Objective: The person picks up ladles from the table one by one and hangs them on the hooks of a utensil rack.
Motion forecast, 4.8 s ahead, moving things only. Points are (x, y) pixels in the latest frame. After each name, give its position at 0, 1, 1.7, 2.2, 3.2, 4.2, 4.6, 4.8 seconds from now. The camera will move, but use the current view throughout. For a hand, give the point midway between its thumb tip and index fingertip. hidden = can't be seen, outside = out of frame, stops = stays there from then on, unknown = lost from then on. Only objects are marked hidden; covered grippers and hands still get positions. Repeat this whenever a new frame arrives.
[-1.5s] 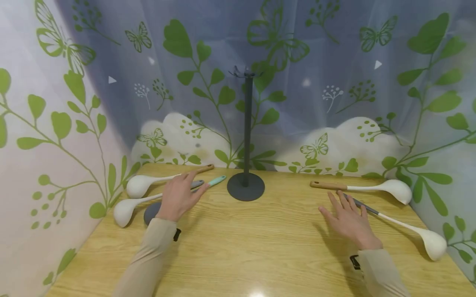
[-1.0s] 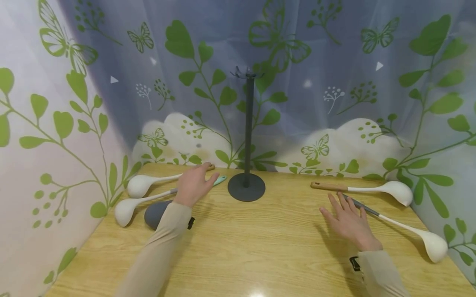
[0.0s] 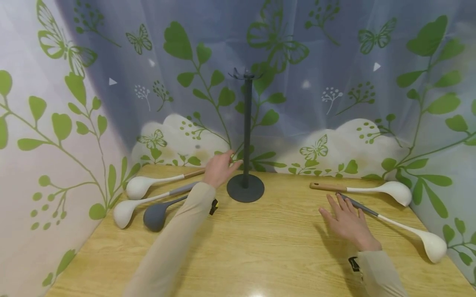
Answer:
black utensil rack: (247, 138) (248, 138) (254, 144) (263, 149) (274, 157) stops
left hand: (239, 156) (248, 149) (254, 154) (262, 161) (274, 171) (265, 171) (247, 175) (238, 178)

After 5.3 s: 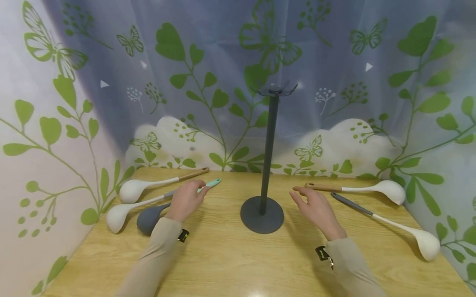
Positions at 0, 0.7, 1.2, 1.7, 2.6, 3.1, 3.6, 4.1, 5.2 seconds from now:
dark ladle with mint handle: (168, 205) (168, 205) (186, 195) (186, 194) (192, 183) (198, 173) (209, 161) (213, 152) (228, 131)
left hand: (211, 185) (194, 194) (191, 196) (188, 200) (191, 186) (196, 177) (203, 167) (211, 155) (229, 136)
right hand: (289, 188) (282, 174) (278, 159) (283, 126) (277, 91) (273, 95) (274, 92) stops

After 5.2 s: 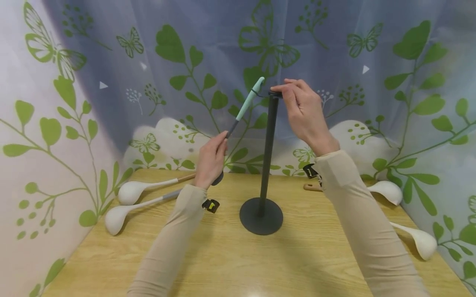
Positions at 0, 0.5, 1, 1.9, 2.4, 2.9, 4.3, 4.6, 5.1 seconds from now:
dark ladle with mint handle: (231, 131) (233, 134) (237, 138) (251, 139) (255, 139) (258, 139) stops
left hand: (228, 137) (232, 139) (236, 143) (250, 150) (255, 151) (257, 151) (242, 163) (235, 169) (217, 182)
right hand: (275, 91) (273, 95) stops

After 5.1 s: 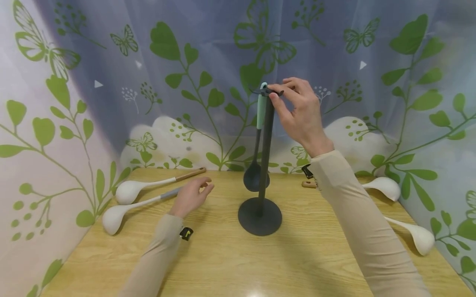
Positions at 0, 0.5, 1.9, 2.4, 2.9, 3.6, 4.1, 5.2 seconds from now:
white ladle with light gray handle: (148, 201) (148, 201) (148, 201) (154, 199) (154, 198) (154, 198) (159, 194) (166, 179)
left hand: (215, 181) (200, 184) (159, 198) (159, 199) (158, 198) (159, 196) (162, 192) (169, 178)

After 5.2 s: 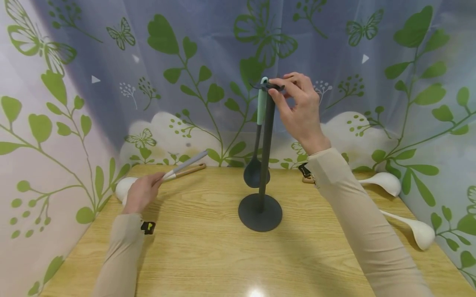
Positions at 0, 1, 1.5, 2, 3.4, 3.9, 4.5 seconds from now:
white ladle with light gray handle: (165, 177) (176, 164) (183, 159) (188, 155) (205, 142) (211, 138) (216, 135)
left hand: (168, 175) (179, 165) (186, 160) (190, 157) (207, 144) (213, 141) (217, 137)

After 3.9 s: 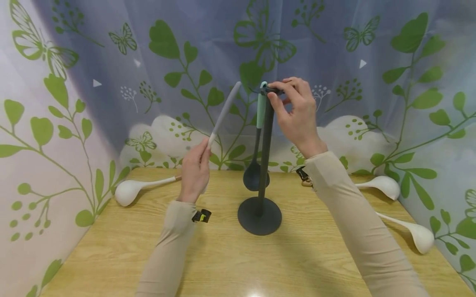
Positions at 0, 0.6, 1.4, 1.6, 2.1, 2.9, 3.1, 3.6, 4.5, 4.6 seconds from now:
white ladle with light gray handle: (210, 141) (216, 138) (221, 139) (221, 139) (225, 139) (229, 141) (231, 142) (235, 142) (239, 142) (239, 142)
left hand: (213, 144) (217, 140) (222, 142) (222, 142) (225, 143) (228, 145) (231, 145) (235, 148) (236, 152) (237, 152)

